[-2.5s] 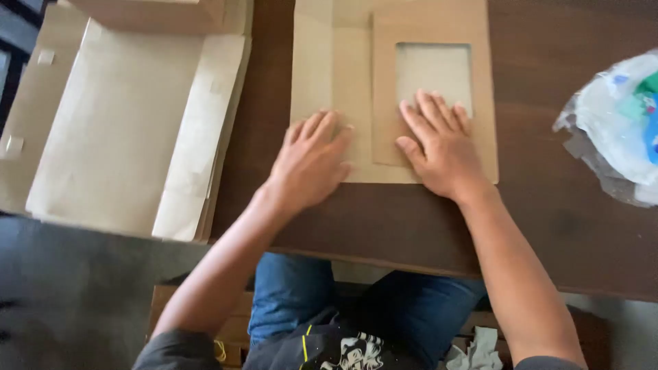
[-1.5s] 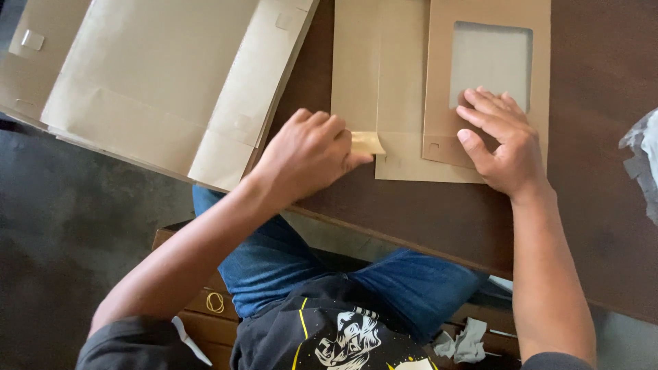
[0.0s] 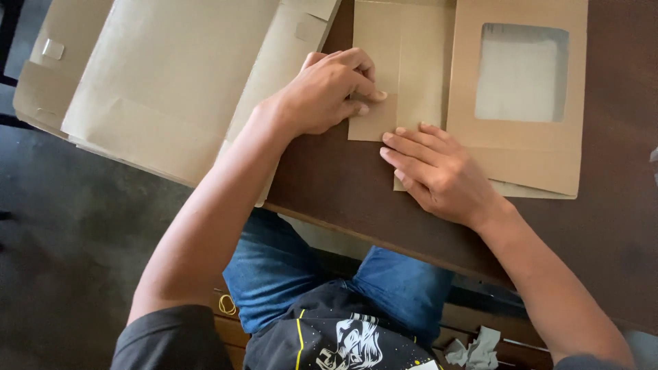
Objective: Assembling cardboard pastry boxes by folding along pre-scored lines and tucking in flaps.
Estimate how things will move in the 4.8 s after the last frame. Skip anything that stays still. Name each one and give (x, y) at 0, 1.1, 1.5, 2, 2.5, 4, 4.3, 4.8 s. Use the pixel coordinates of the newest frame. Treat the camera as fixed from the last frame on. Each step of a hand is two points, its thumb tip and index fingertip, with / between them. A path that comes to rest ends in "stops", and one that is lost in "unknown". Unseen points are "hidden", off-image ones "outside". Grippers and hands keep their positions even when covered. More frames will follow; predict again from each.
brown cardboard pastry box blank with window: (465, 82) (461, 75) (461, 73) (473, 70) (476, 45) (476, 43) (478, 42) (487, 38)
left hand: (364, 108)/(381, 101) (369, 103)/(363, 101) (372, 100)/(367, 99) (378, 118)/(377, 96) (364, 93)/(378, 87) (370, 91)/(375, 84) (372, 99)/(376, 84) (382, 118)/(381, 81)
right hand: (397, 168)/(382, 152) (356, 177)/(354, 155) (357, 175)/(363, 157) (371, 164)/(370, 144) (391, 137)/(392, 121) (359, 163)/(359, 130) (355, 172)/(354, 128) (410, 143)/(433, 81)

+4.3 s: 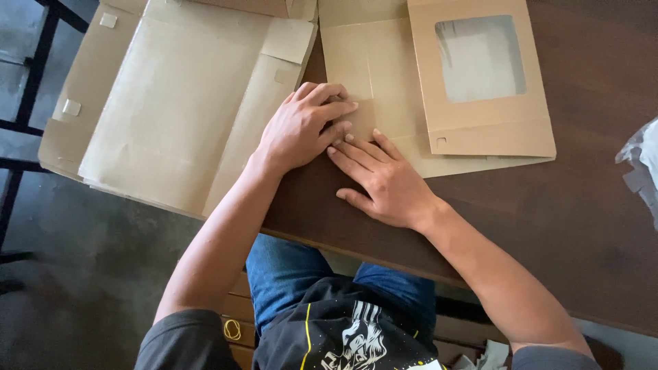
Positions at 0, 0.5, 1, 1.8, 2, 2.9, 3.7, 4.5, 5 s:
brown cardboard pastry box blank with window: (430, 72) (437, 68) (472, 71) (477, 73) (479, 75) (475, 79) (486, 59) (487, 53) (482, 53)
left hand: (346, 127)/(349, 113) (355, 142)/(353, 110) (355, 143)/(355, 108) (356, 142)/(372, 132) (356, 149)/(377, 133) (395, 193)/(352, 143) (395, 111)/(352, 131) (402, 115)/(424, 98) (417, 100)/(424, 92)
right hand: (333, 192)/(331, 153) (380, 163)/(398, 107) (579, 80)/(622, 47) (527, 91)/(536, 70) (527, 93)/(535, 70) (517, 96)/(520, 78) (529, 119)/(513, 124) (492, 110)/(500, 85) (484, 119)/(487, 114)

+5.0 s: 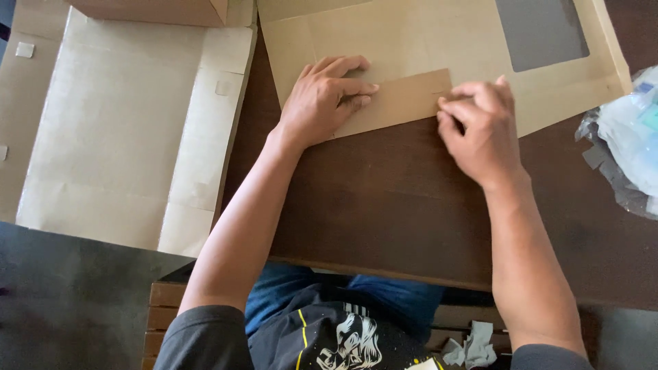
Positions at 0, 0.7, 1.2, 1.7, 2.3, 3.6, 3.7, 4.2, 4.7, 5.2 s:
left hand: (370, 101)/(376, 92) (362, 86)/(369, 88) (362, 89)/(367, 87) (362, 87)/(369, 85) (361, 90)/(366, 89) (362, 90)/(365, 88) (361, 91)/(364, 88) (357, 85)/(368, 87) (367, 88)/(366, 81) (368, 91)/(367, 81)
right hand: (440, 113)/(442, 107) (342, 158)/(335, 136) (403, 132)/(407, 128) (454, 118)/(456, 117) (408, 136)/(415, 123) (356, 164)/(326, 150) (355, 165)/(326, 150) (350, 163)/(326, 149) (353, 163)/(332, 150) (376, 145)/(366, 144)

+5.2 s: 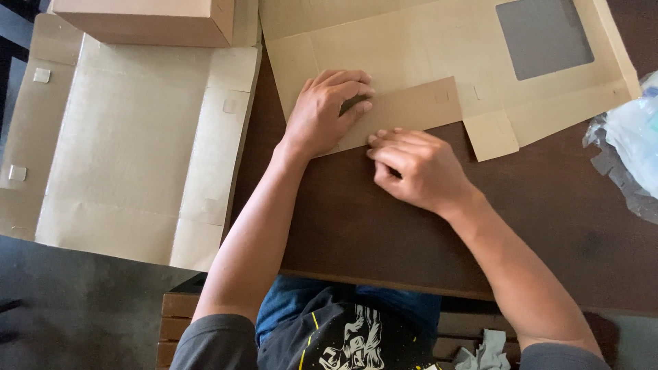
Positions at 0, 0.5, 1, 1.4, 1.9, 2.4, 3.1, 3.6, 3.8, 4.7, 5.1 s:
right hand: (380, 157)/(370, 156) (430, 147)/(427, 136) (450, 130)/(462, 148) (426, 137)/(435, 136) (377, 163)/(371, 161) (348, 177)/(334, 163) (424, 135)/(426, 138) (438, 132)/(444, 134) (412, 144)/(418, 141) (358, 174)/(353, 162) (424, 137)/(424, 137)

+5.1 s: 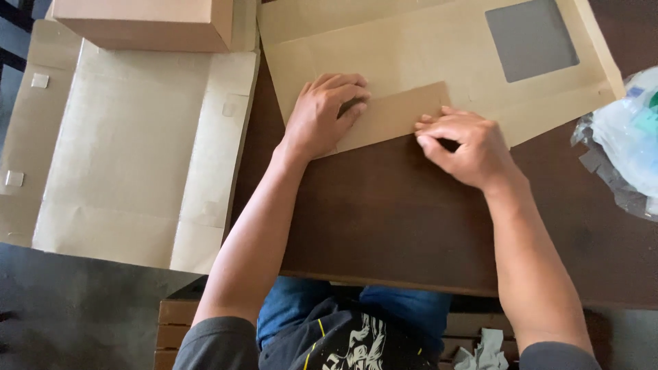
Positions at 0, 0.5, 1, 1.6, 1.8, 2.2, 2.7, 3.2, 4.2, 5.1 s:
brown cardboard pastry box blank with window: (426, 60) (426, 61) (427, 59) (436, 55) (405, 60) (336, 93) (335, 95) stops
left hand: (362, 108)/(366, 101) (348, 112)/(313, 86) (332, 124)/(302, 124) (369, 119)/(345, 102) (344, 115)/(315, 99) (223, 140)/(192, 155) (385, 224)/(375, 152) (395, 192)/(371, 163) (373, 149)/(357, 144) (371, 152)/(368, 129)
right hand: (419, 138)/(419, 138) (429, 118)/(437, 92) (431, 118)/(434, 96) (432, 118)/(435, 94) (411, 132)/(412, 104) (359, 185)/(351, 146) (398, 140)/(384, 110) (421, 124)/(404, 116) (398, 147)/(401, 104) (391, 152)/(396, 128)

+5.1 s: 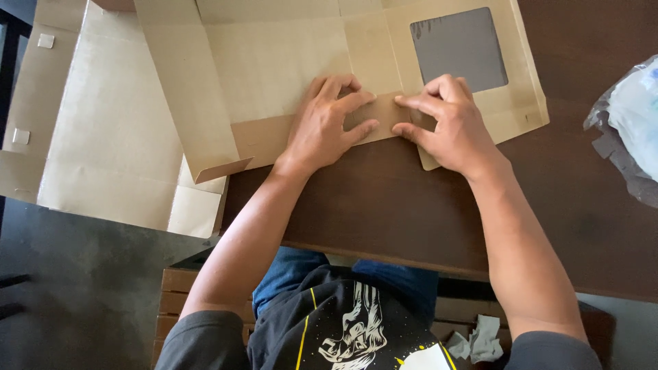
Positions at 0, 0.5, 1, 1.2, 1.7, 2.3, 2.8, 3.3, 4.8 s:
left hand: (373, 126)/(371, 102) (375, 123)/(370, 102) (377, 120)/(369, 101) (375, 120)/(369, 101) (375, 119)/(370, 101) (372, 115)/(369, 102) (368, 112)/(370, 102) (365, 109)/(370, 102) (441, 176)/(404, 107)
right hand: (393, 127)/(400, 102) (380, 133)/(398, 83) (379, 134)/(397, 81) (400, 130)/(419, 75) (402, 131)/(422, 73) (373, 138)/(400, 81) (370, 139)/(397, 81) (373, 138)/(398, 82) (491, 70)/(478, 59)

